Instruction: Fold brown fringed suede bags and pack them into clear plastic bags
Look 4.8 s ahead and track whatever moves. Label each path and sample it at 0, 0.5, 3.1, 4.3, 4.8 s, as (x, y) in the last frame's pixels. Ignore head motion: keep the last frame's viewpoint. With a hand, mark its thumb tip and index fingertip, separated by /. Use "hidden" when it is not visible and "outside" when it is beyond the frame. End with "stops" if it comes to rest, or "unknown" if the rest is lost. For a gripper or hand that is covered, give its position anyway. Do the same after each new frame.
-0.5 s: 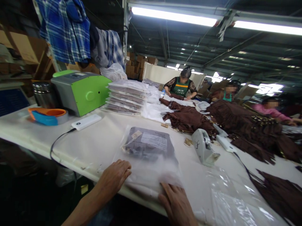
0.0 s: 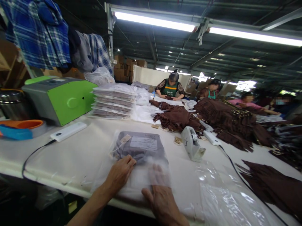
clear plastic bag with folded suede bag inside: (138, 156) (138, 154) (151, 154) (140, 158) (137, 155)
right hand: (143, 192)/(146, 172) (171, 175)/(168, 178) (174, 185)/(172, 182) (169, 185)/(165, 181) (150, 183)/(148, 186)

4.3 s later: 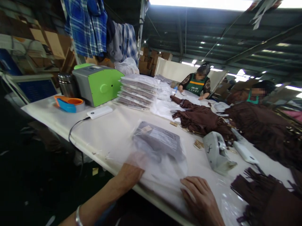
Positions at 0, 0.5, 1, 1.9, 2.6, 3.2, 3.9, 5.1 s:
clear plastic bag with folded suede bag inside: (156, 151) (154, 147) (157, 148) (154, 146) (154, 151) (155, 147) (154, 144) (151, 141)
left hand: (142, 165)/(149, 162) (136, 166)/(143, 159) (136, 159)/(140, 151) (133, 163)/(141, 154) (116, 160)/(123, 159) (123, 142)/(123, 146) (130, 135)/(128, 137) (158, 160)/(163, 151)
right hand: (184, 187)/(181, 181) (166, 178)/(163, 180) (145, 167)/(142, 151) (148, 169)/(145, 161) (185, 202)/(181, 175) (189, 175)/(185, 168) (182, 152)/(182, 157) (235, 153)/(227, 158)

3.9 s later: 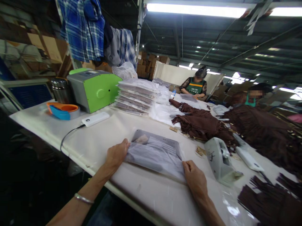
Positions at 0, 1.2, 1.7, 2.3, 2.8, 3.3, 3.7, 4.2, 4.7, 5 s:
left hand: (128, 144)/(125, 146) (158, 172)/(164, 161) (159, 173)/(164, 161) (166, 181)/(166, 161) (159, 179)/(164, 161) (161, 179)/(164, 161) (166, 180)/(165, 160) (166, 180)/(165, 161) (163, 181)/(164, 161) (164, 181)/(163, 161)
right hand: (184, 162)/(184, 167) (240, 162)/(232, 168) (241, 158)/(241, 165) (231, 179)/(236, 187) (172, 158)/(172, 155) (183, 136)/(181, 128) (231, 159)/(231, 165) (240, 171)/(246, 178) unknown

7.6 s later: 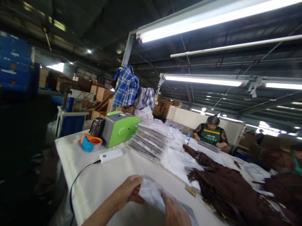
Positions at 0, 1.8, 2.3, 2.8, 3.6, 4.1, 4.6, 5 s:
clear plastic bag with folded suede bag inside: (163, 200) (156, 123) hidden hidden (154, 124) stops
brown fringed suede bag: (229, 188) (229, 188) (229, 188) (229, 188) (227, 187) (227, 181) (231, 208) outside
left hand: (146, 177)/(143, 185) (155, 119)/(156, 120) unknown

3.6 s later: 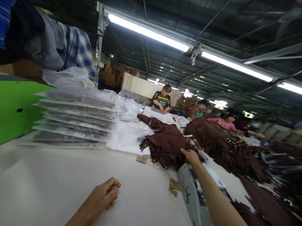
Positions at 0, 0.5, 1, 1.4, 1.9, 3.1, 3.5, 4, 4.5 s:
brown fringed suede bag: (169, 143) (171, 141) (175, 171) outside outside outside outside outside (124, 180)
left hand: (121, 189)/(119, 191) (116, 192)/(118, 193) (94, 182)/(95, 184) outside unknown
right hand: (182, 146)/(182, 147) (180, 119)/(180, 121) unknown

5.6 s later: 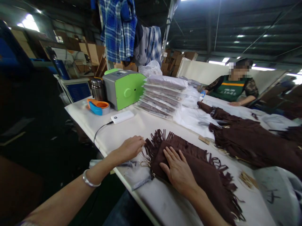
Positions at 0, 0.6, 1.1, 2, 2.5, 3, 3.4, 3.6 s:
brown fringed suede bag: (189, 173) (193, 176) (191, 169) (194, 172) (199, 174) (196, 172) stops
left hand: (141, 147)/(145, 145) (153, 145)/(154, 139) (155, 149)/(151, 142) (147, 153)/(147, 150) (174, 153)/(172, 153) unknown
right hand: (159, 165)/(162, 151) (161, 162)/(164, 150) (177, 154)/(175, 144) (170, 162)/(168, 152) (170, 162)/(168, 151) (176, 162)/(172, 155) (166, 171)/(165, 163) (163, 167)/(160, 168)

